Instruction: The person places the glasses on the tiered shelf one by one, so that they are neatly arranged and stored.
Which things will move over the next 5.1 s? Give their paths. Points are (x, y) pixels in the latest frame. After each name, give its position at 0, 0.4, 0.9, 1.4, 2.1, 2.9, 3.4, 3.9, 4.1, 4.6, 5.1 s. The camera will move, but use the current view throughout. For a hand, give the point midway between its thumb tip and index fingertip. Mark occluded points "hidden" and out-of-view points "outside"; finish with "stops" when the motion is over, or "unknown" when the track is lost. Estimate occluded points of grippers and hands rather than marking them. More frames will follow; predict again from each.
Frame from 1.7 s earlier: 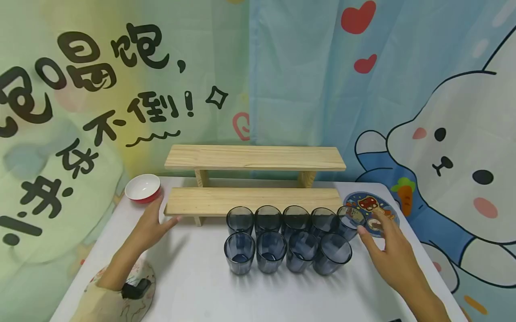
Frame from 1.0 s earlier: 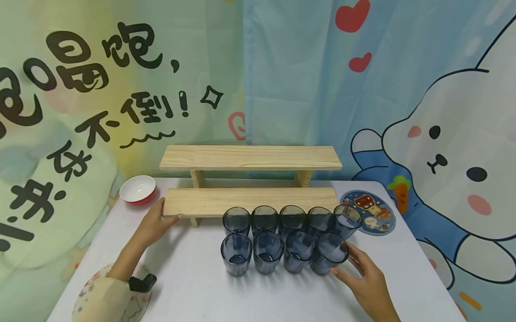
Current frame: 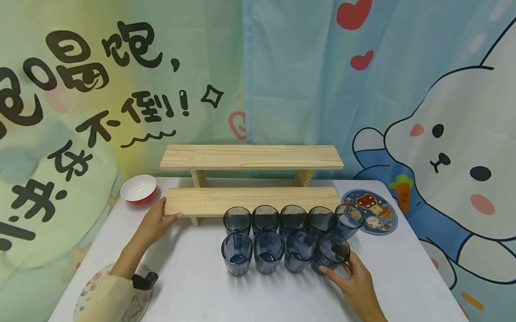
blue tinted glass: (331, 253) (331, 253) (337, 254) (343, 245) (351, 203) (345, 163) (341, 147) (336, 138) stops
right hand: (331, 251) (332, 251) (338, 251) (344, 243) (352, 202) (347, 164) (343, 149) (337, 143) (336, 141) stops

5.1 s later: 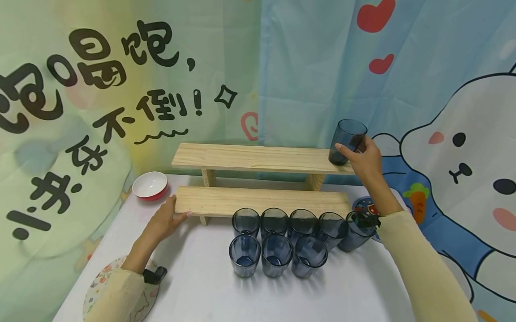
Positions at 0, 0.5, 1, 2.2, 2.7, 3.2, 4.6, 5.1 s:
blue tinted glass: (310, 257) (310, 257) (310, 257) (310, 257) (310, 257) (309, 257) (312, 260) (323, 252)
right hand: (347, 142) (356, 141) (378, 156) (328, 256) (318, 256) (312, 256) (313, 257) (324, 250)

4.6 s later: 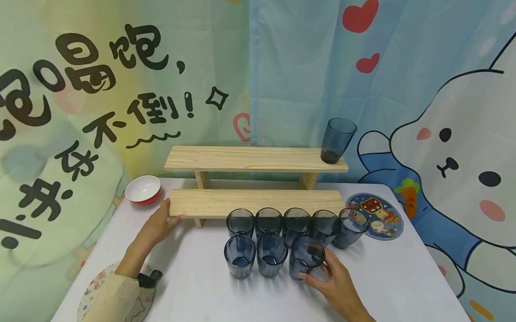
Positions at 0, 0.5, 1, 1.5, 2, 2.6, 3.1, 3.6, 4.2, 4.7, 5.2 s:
blue tinted glass: (306, 258) (317, 249) (332, 216) (329, 176) (320, 155) (310, 143) (305, 141) stops
right hand: (308, 255) (318, 247) (335, 212) (332, 178) (322, 158) (314, 143) (307, 141) (307, 140) (315, 147) (308, 184) (294, 245)

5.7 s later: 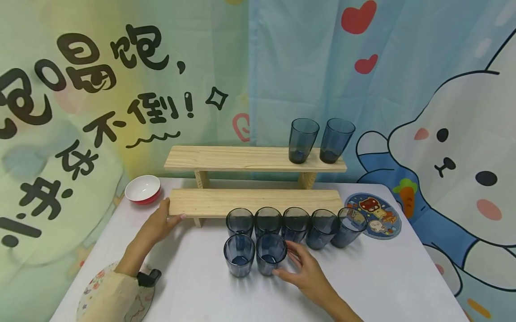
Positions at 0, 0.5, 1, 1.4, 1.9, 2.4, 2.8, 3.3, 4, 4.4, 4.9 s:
blue tinted glass: (271, 254) (271, 254) (271, 254) (272, 256) (273, 254) (284, 234) (290, 202) (280, 166) (267, 143) (266, 140) (264, 140)
right hand: (283, 251) (276, 252) (275, 252) (275, 254) (277, 252) (285, 233) (292, 203) (283, 168) (270, 142) (270, 137) (270, 137)

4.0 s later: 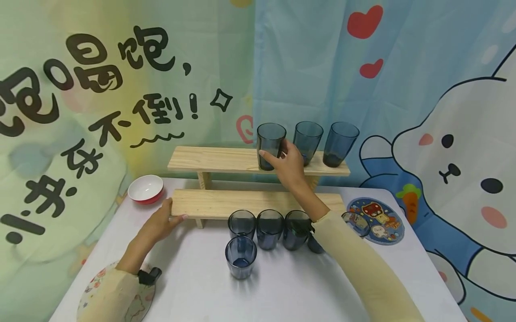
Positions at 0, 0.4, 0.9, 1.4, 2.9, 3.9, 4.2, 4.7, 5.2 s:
right hand: (273, 144) (274, 140) (273, 139) (274, 141) (265, 251) (248, 256) (247, 255) (246, 258) (243, 258)

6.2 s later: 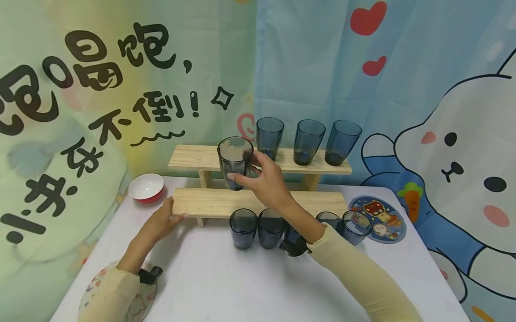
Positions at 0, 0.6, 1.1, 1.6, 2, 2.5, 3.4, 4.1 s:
blue tinted glass: (235, 163) (231, 141) stops
right hand: (242, 164) (238, 139) (240, 135) (240, 136) (243, 143) (277, 168) (369, 223) (360, 227)

